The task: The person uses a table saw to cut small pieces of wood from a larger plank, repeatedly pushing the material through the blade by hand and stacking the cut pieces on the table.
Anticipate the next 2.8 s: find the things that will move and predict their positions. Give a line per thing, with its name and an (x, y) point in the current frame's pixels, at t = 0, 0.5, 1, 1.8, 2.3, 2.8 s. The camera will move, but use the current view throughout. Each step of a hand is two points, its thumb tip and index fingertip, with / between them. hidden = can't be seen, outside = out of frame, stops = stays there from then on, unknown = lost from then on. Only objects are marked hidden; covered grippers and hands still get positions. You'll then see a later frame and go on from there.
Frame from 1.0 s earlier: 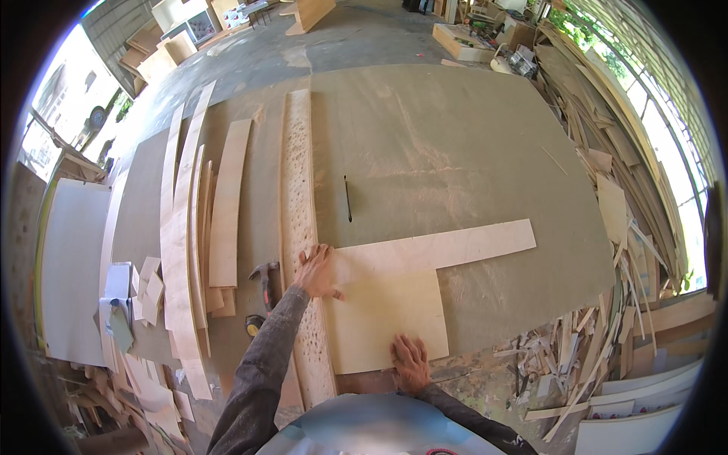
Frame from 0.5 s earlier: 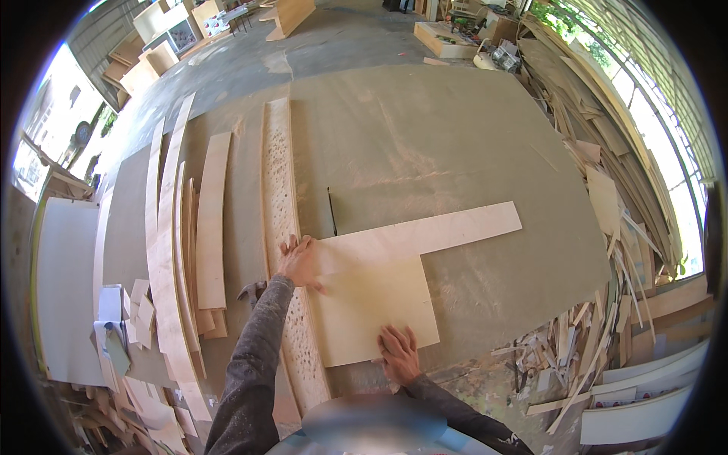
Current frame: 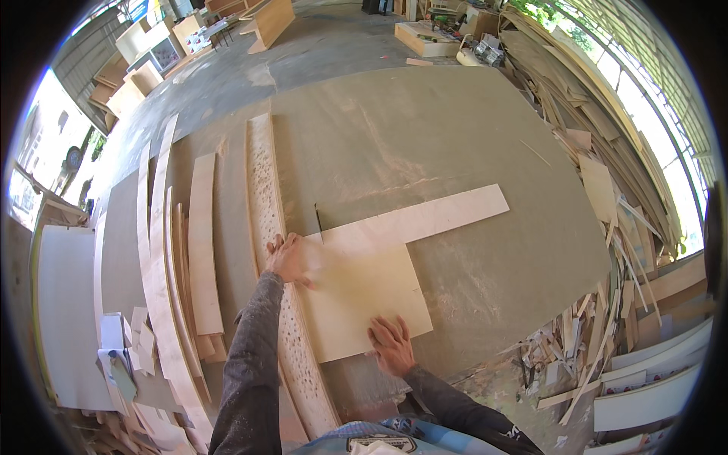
long narrow plywood strip: (407, 224) (409, 202) (409, 202) (409, 202) (408, 201) (408, 251)
wide rectangular plywood push board: (364, 301) (358, 281) (366, 311) (375, 335) stops
small cut plywood piece: hidden (307, 232) (315, 261) hidden hidden hidden
left hand: (308, 293)/(300, 242) (305, 269)/(295, 219) (313, 301)/(304, 253) (160, 333)/(166, 330) (257, 352)/(256, 347) (273, 355)/(268, 349)
right hand: (371, 353)/(370, 332) (362, 331)/(361, 308) (376, 362)/(375, 342) (413, 292)/(413, 284) (414, 214)/(402, 184) (425, 265)/(407, 235)

